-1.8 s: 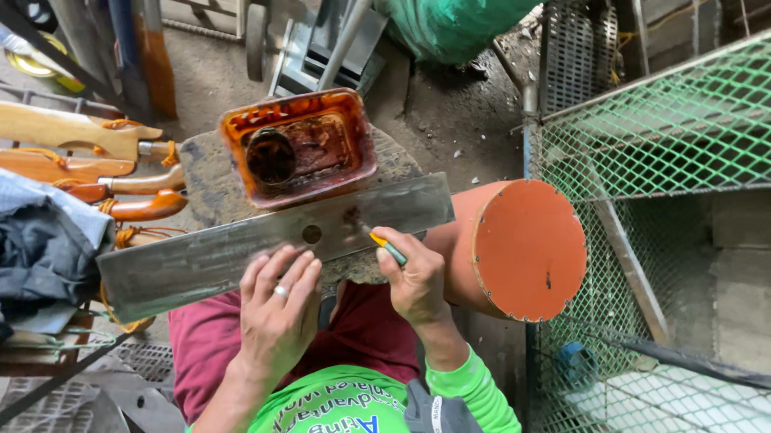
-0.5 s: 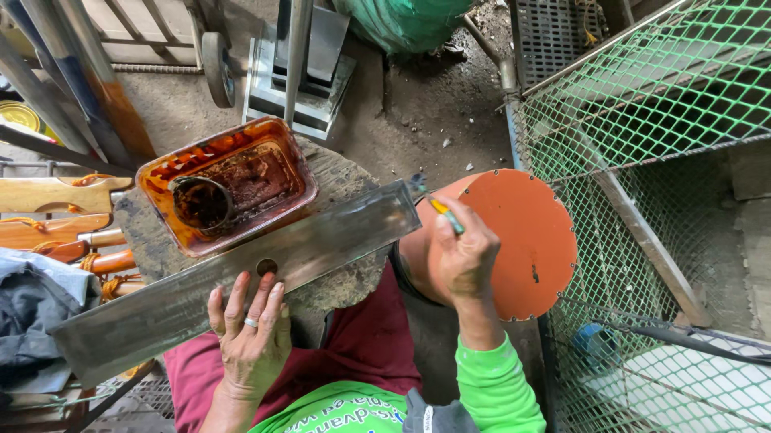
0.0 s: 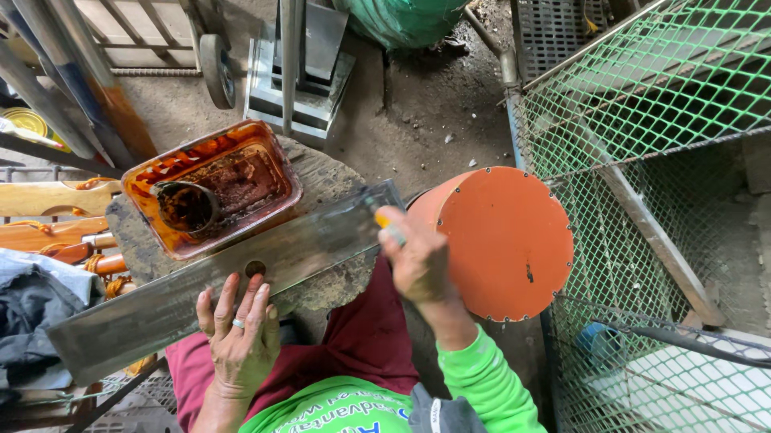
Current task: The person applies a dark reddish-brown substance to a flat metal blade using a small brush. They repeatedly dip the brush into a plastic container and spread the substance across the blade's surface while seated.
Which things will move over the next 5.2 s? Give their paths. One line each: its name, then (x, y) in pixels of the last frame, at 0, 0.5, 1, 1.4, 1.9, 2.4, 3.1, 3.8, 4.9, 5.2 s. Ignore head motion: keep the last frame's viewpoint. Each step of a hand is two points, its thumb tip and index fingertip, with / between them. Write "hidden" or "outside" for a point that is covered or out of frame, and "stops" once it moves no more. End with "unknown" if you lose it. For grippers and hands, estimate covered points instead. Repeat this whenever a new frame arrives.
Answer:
small brush with yellow and green handle: (383, 223) (317, 258) (335, 247) (301, 258) (281, 269) (390, 262) (329, 291) (357, 281) (294, 304) (304, 278)
right hand: (382, 234)/(382, 211) (325, 267)/(320, 246) (340, 258)/(335, 235) (304, 271)/(295, 247) (292, 275)/(285, 252) (401, 266)/(401, 247) (342, 302)/(337, 281) (353, 293)/(351, 273) (306, 311)/(299, 289) (315, 285)/(306, 264)

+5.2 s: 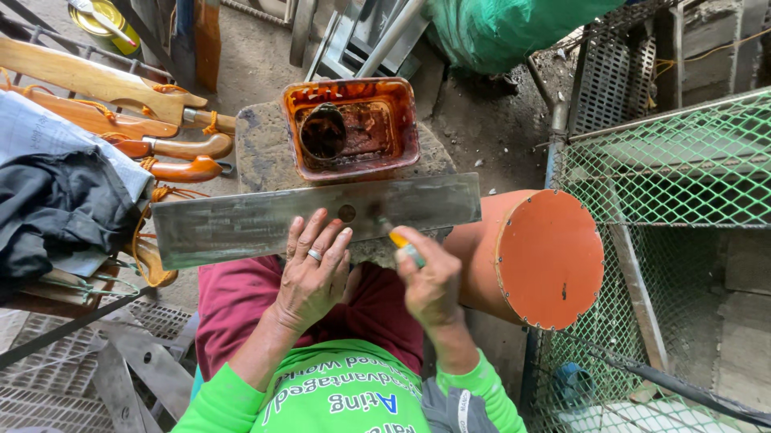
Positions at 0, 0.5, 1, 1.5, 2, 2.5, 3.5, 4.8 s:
small brush with yellow and green handle: (399, 241) (373, 228) (386, 213) (433, 208) (441, 211) (483, 203) (467, 243) (329, 142)
left hand: (344, 255)/(346, 230) (344, 256)/(346, 229) (344, 254)/(348, 232) (341, 254)/(345, 230) (344, 255)/(346, 230) (341, 252)/(345, 231) (341, 253)/(345, 231) (139, 272)/(159, 252)
right hand: (406, 250)/(405, 229) (385, 238)/(384, 218) (388, 222)/(386, 203) (442, 214)/(438, 197) (447, 218)/(444, 202) (487, 210)/(485, 194) (464, 251)/(467, 232) (326, 145)/(323, 125)

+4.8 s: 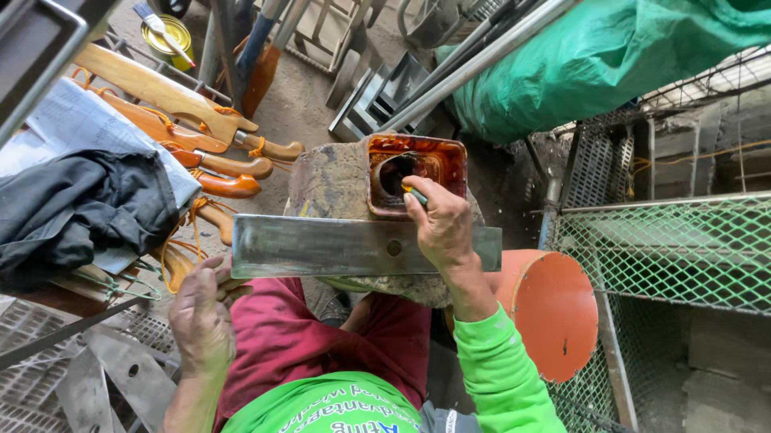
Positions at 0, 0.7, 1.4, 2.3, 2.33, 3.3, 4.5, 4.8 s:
small brush with yellow and green handle: (408, 189) (436, 198) (426, 259) (356, 260) (349, 260) (311, 245) (407, 244) (314, 247)
left hand: (202, 273)/(218, 257) (260, 262)/(263, 251) (254, 279)/(265, 272) (305, 325)/(300, 308) (305, 325)/(299, 308) (266, 281)/(258, 269) stops
right hand: (406, 191)/(407, 175) (440, 213)/(441, 194) (426, 262)/(424, 244) (348, 271)/(344, 251) (343, 273)/(338, 252) (304, 254)/(301, 234) (412, 251)/(411, 234) (319, 257)/(316, 238)

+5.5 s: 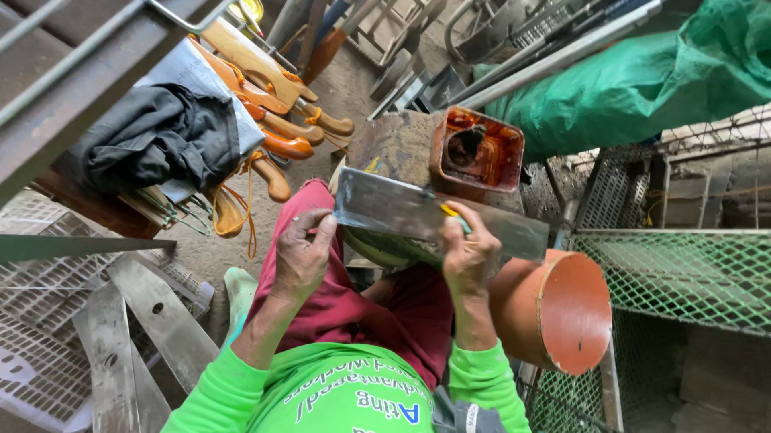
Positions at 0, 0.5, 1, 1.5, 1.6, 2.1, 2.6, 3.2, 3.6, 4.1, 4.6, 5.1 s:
small brush with yellow and green handle: (448, 212) (413, 250) (386, 251) (388, 244) (379, 239) (446, 258) (481, 258) (460, 239) (424, 231) (396, 232) (483, 256) (459, 253)
left hand: (331, 220)/(332, 216) (326, 218)/(330, 216) (326, 222)/(330, 216) (298, 216)/(318, 217) (299, 217)/(318, 220) (321, 220)/(325, 216) (327, 225)/(327, 218) stops
right hand: (445, 218)/(441, 202) (418, 258)/(418, 241) (395, 262)/(393, 245) (389, 249)/(386, 230) (382, 252)/(380, 234) (454, 266)/(451, 251) (487, 263)/(484, 248) (462, 250)/(464, 234) (424, 236)/(422, 218) (398, 243)/(399, 224) (482, 264)/(481, 250) (474, 258)/(474, 242)

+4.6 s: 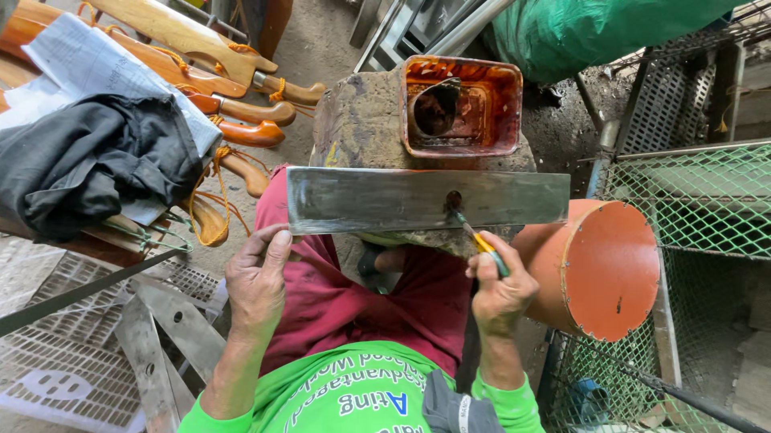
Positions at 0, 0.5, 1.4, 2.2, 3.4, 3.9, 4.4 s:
small brush with yellow and green handle: (481, 242) (450, 243) (475, 224) (439, 239) (467, 236) (462, 248) (403, 234)
right hand: (481, 252)/(478, 234) (468, 248)/(467, 227) (477, 238)/(475, 215) (450, 244)/(449, 215) (461, 249)/(462, 222) (456, 257)/(458, 227) (395, 250)/(391, 219)

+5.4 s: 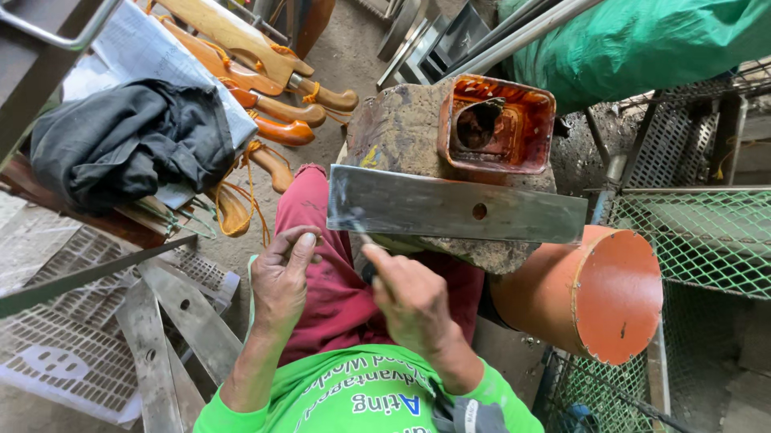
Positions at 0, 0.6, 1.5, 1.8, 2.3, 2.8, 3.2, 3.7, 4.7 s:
small brush with yellow and green handle: (373, 255) (391, 240) (459, 231) (574, 250) (563, 263) (612, 263) (617, 261) (574, 285) (575, 289)
left hand: (310, 239)/(317, 232) (312, 240)/(317, 233) (347, 285)/(352, 279) (436, 303)/(435, 285) (519, 287)/(525, 261) (500, 291)/(502, 261) (527, 290)/(531, 262) (538, 283)/(539, 252) (507, 276)/(514, 252)
right hand: (383, 277)/(373, 248) (394, 250)/(385, 220) (459, 256)/(463, 226) (568, 262)/(580, 239) (561, 280)/(577, 253) (589, 276)/(610, 255) (597, 275)/(616, 251) (573, 303)/(589, 277) (561, 315)/(579, 289)

